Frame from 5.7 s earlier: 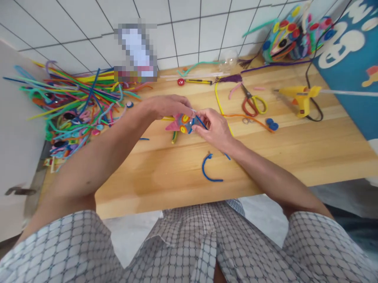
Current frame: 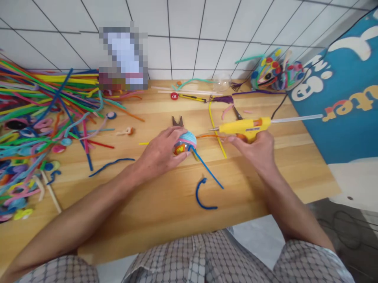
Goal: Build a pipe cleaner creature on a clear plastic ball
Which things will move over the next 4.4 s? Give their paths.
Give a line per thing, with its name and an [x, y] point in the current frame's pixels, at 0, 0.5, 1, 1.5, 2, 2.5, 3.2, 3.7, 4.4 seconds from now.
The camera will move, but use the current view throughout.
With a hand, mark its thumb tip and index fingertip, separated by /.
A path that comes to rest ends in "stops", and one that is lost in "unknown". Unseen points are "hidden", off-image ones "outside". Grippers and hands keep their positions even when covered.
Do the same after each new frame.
yellow hot glue gun: [247, 127] [264, 112] [277, 119] [274, 120] stops
long blue pipe cleaner: [207, 168] [205, 166] [209, 169] [197, 156] [201, 152] [197, 151] stops
left hand: [186, 150]/[189, 134] [187, 151]/[190, 137] [188, 153]/[192, 140] stops
right hand: [227, 135]/[236, 137] [254, 120]/[259, 118] [267, 132]/[274, 128] [196, 157]/[190, 151] [201, 151]/[192, 153] [195, 149]/[193, 150] [194, 148]/[193, 153] [198, 153]/[192, 153] [195, 155]/[191, 154]

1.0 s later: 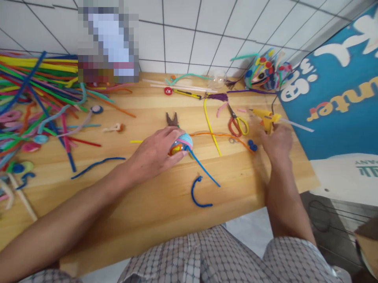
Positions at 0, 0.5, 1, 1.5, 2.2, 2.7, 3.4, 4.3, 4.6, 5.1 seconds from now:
yellow hot glue gun: [267, 118] [265, 119] [265, 119] [265, 119] [265, 119] [265, 119] [265, 119] [265, 119] [267, 120] [262, 112]
long blue pipe cleaner: [203, 167] [192, 154] [196, 150] [191, 150] [191, 150] [191, 150] [191, 152] [206, 164] stops
right hand: [257, 130]/[264, 127] [190, 156]/[184, 149] [196, 149]/[187, 151] [190, 147]/[187, 148] [188, 146]/[188, 152] [193, 151]/[187, 152] [189, 153]/[186, 152] [204, 148]/[206, 146] [257, 133]/[265, 131] [253, 120]/[255, 120]

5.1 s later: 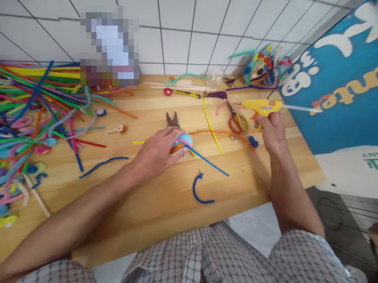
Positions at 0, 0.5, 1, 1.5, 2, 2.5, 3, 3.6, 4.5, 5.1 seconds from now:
yellow hot glue gun: [262, 107] [221, 132] [219, 136] stops
right hand: [253, 116]/[256, 116] [212, 137]/[214, 130] [215, 140]/[212, 131] [216, 140]/[212, 132] [216, 141]/[212, 135] [217, 141]/[212, 135] [217, 141]/[214, 136] stops

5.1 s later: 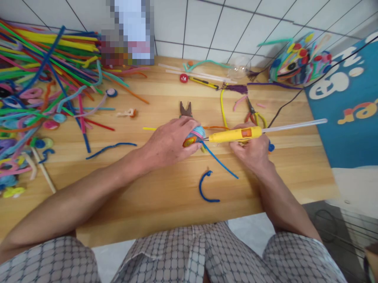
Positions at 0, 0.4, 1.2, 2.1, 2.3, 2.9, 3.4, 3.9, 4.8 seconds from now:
yellow hot glue gun: [240, 134] [264, 124] [298, 116] stops
long blue pipe cleaner: [219, 161] [219, 161] [220, 161] [201, 141] [201, 141] [202, 140] [201, 140] stops
left hand: [195, 143]/[200, 130] [195, 143]/[200, 129] [196, 142]/[200, 130] [195, 145]/[199, 131] [189, 148]/[199, 130] [191, 144]/[199, 131] stops
right hand: [232, 138]/[230, 134] [245, 128]/[245, 125] [286, 121]/[295, 126] [204, 144]/[203, 145] [204, 143]/[203, 145] [205, 142]/[203, 145] [205, 141]/[200, 141] [205, 142]/[198, 139] [203, 142]/[197, 139]

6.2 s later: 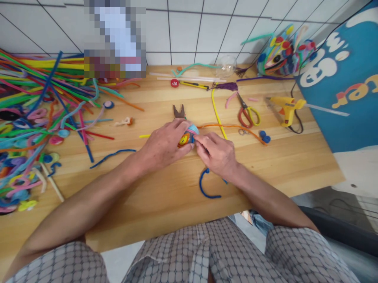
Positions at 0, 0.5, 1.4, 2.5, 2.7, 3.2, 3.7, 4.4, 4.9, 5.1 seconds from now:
clear plastic ball creature with colorful pipe cleaners: [189, 136] [188, 133] [176, 145] [178, 145] [178, 146] [180, 148] [180, 147] [185, 145] [185, 144] [186, 141]
long blue pipe cleaner: [203, 148] [194, 137] [186, 150] [188, 149] [187, 149] [188, 149] [188, 148] [192, 147] stops
left hand: [188, 143]/[194, 130] [191, 140]/[191, 128] [182, 123]/[178, 138] [173, 152]/[181, 139] [175, 153]/[181, 139] [179, 150]/[185, 135] [179, 150]/[184, 138] [182, 149]/[189, 137] [184, 145]/[187, 134] [185, 155]/[185, 138]
right hand: [198, 142]/[191, 137] [191, 150]/[190, 132] [181, 157]/[187, 132] [183, 156]/[184, 133] [182, 156]/[184, 133] [180, 156]/[183, 136] [182, 157]/[184, 136] [184, 154]/[186, 134] stops

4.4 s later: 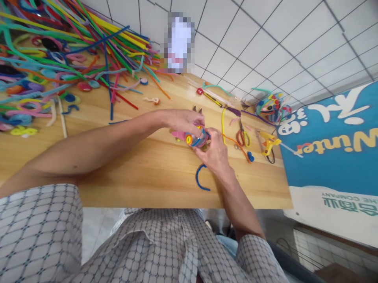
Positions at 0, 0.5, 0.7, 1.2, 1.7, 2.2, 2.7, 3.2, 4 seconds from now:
left hand: [198, 137]/[201, 133] [200, 135]/[200, 130] [198, 143]/[197, 133] [199, 138]/[199, 132] [201, 132]/[198, 132] [201, 135]/[199, 130] [199, 139]/[201, 130] [198, 126]/[199, 125] [198, 103]/[202, 104]

